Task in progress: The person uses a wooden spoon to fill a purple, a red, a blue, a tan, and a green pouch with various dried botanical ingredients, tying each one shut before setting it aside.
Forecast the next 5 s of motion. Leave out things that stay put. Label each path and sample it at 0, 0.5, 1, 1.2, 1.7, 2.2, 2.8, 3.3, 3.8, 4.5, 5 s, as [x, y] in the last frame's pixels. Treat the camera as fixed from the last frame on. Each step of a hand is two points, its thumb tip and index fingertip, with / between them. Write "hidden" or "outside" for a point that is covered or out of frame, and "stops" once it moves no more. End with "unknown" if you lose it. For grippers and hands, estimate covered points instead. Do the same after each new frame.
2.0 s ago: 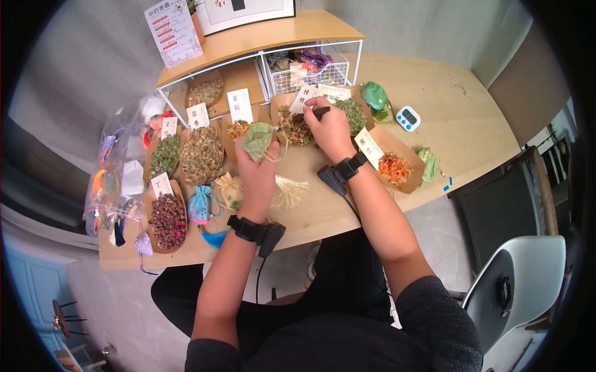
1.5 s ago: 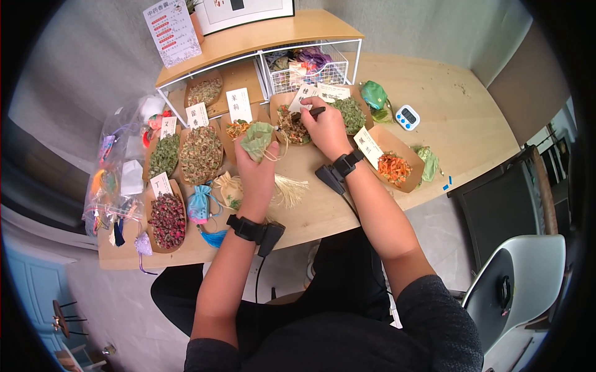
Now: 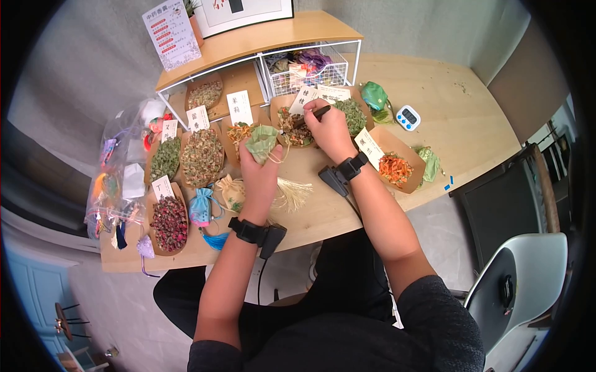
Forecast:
dark wooden tongs: [314, 114] [313, 109] [322, 111] [314, 116] [313, 109] [318, 109] [315, 108] [316, 112] [315, 112] [318, 101] [311, 102]
right hand: [307, 113]/[308, 110] [314, 99]/[309, 99] [312, 109]/[314, 110] [308, 113]/[309, 109] [315, 99]/[311, 95] [314, 104]/[316, 105] [308, 109]/[310, 105] [310, 114]/[314, 110] [309, 116]/[314, 111] [316, 100]/[314, 99] [313, 101]/[309, 98]

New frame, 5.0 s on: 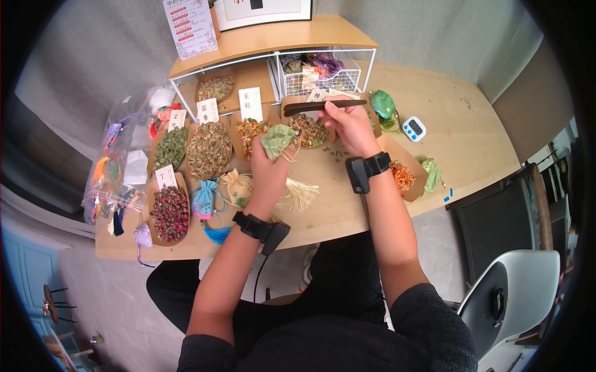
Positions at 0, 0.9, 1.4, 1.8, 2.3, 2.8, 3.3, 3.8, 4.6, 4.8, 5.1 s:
dark wooden tongs: [325, 105] [332, 108] [324, 113] [325, 107] [342, 104] [327, 111] [329, 112] [331, 106] [318, 117] stops
left hand: [292, 145]/[278, 137] [292, 145]/[280, 138] [293, 146]/[281, 138] [293, 146]/[280, 137] [293, 146]/[281, 138] [294, 146]/[281, 138] [295, 147]/[282, 138] [295, 147]/[282, 138] [281, 138]/[268, 132] stops
right hand: [327, 104]/[323, 101] [324, 109]/[330, 107] [318, 116]/[323, 113] [327, 106]/[323, 101] [336, 99]/[339, 102] [322, 110]/[330, 111] [324, 111]/[330, 106] [329, 100]/[327, 98] [317, 114]/[318, 116] [315, 115]/[318, 110] [316, 116]/[318, 108]

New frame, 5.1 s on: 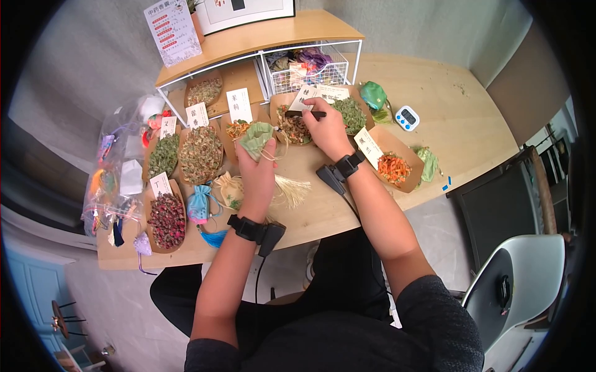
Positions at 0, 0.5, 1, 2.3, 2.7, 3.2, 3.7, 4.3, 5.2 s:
dark wooden tongs: [305, 113] [306, 107] [316, 99] [302, 112] [309, 100] [310, 106] [303, 112] [310, 109] [308, 108]
right hand: [305, 113]/[306, 104] [314, 101]/[305, 94] [325, 95]/[317, 93] [303, 112]/[304, 102] [322, 96]/[312, 89] [313, 105]/[310, 105] [305, 111]/[305, 105] [312, 109]/[312, 102] [322, 101]/[312, 92]

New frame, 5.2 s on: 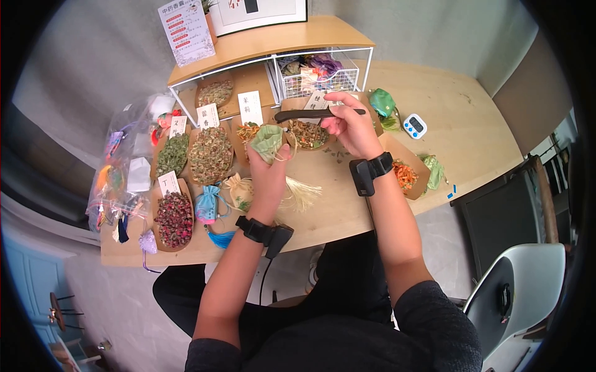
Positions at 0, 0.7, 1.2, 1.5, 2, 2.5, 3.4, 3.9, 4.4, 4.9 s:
pale green drawstring pouch: [267, 142] [277, 148] [287, 151] [282, 164] [272, 183] [304, 171] [321, 172] stops
dark wooden tongs: [319, 113] [308, 115] [320, 108] [321, 130] [343, 148] [361, 163] [454, 162] [450, 163] [466, 160] [466, 145]
left hand: [285, 145]/[268, 134] [286, 164]/[273, 136] [263, 136]/[286, 132] [244, 144]/[275, 132] [211, 156]/[232, 173] [274, 155]/[284, 169] [334, 185]/[328, 163] [327, 207]/[324, 192] [392, 164]/[389, 157] [395, 180]/[394, 152]
right hand: [333, 107]/[324, 98] [305, 120]/[293, 113] [304, 135]/[304, 125] [316, 135]/[319, 125] [342, 142]/[346, 133] [346, 166]/[356, 163] [433, 165]/[437, 168] [431, 167]/[436, 168] [442, 166]/[451, 164] [438, 160]/[450, 160]

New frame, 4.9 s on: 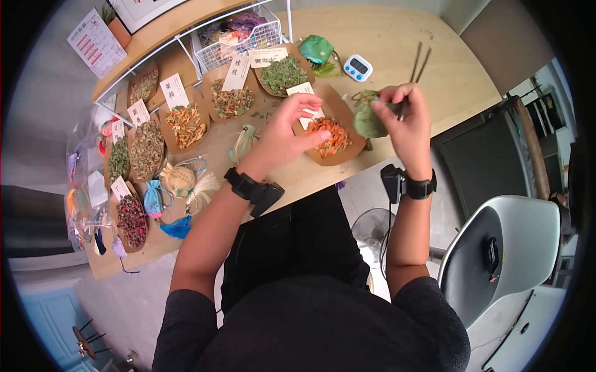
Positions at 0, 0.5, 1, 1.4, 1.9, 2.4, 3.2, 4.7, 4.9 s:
olive green tasseled pouch: [371, 116] [300, 130] [295, 107] [294, 118] [237, 98] [278, 107] [289, 112] stops
dark wooden tongs: [413, 82] [338, 85] [400, 89] [397, 103] [381, 140] [367, 132] [352, 122] [339, 155] [348, 151]
left hand: [325, 135]/[320, 103] [293, 163]/[316, 134] [303, 132]/[292, 91] [306, 126]/[285, 97] [273, 98]/[231, 80] [297, 122]/[275, 91] [302, 127]/[283, 96] stops
right hand: [377, 104]/[393, 103] [300, 130]/[320, 124] [414, 117]/[391, 120] [410, 144]/[392, 101] [397, 135]/[380, 134] [365, 131]/[362, 130] [347, 122]/[348, 119] [334, 154]/[338, 146] [342, 148]/[344, 133]

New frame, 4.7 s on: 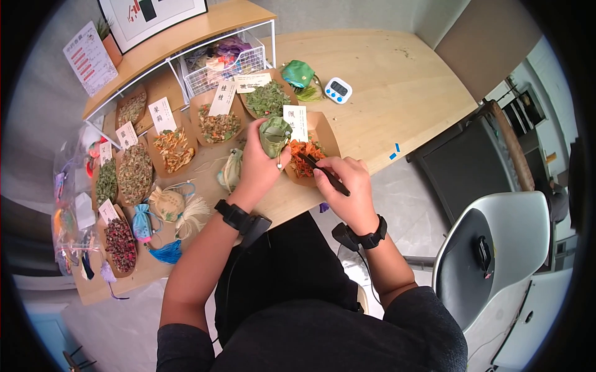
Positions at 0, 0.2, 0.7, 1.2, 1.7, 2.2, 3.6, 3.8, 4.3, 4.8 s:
dark wooden tongs: [325, 174] [333, 169] [349, 139] [309, 147] [350, 137] [344, 153] [343, 139] [313, 147] [358, 156] [339, 164]
right hand: [320, 173]/[324, 165] [328, 167]/[328, 152] [348, 136]/[353, 112] [296, 148]/[290, 137] [346, 134]/[343, 135] [339, 155]/[337, 151] [340, 139]/[340, 120] [308, 147]/[302, 136] [355, 152]/[353, 154] [334, 160]/[334, 160]

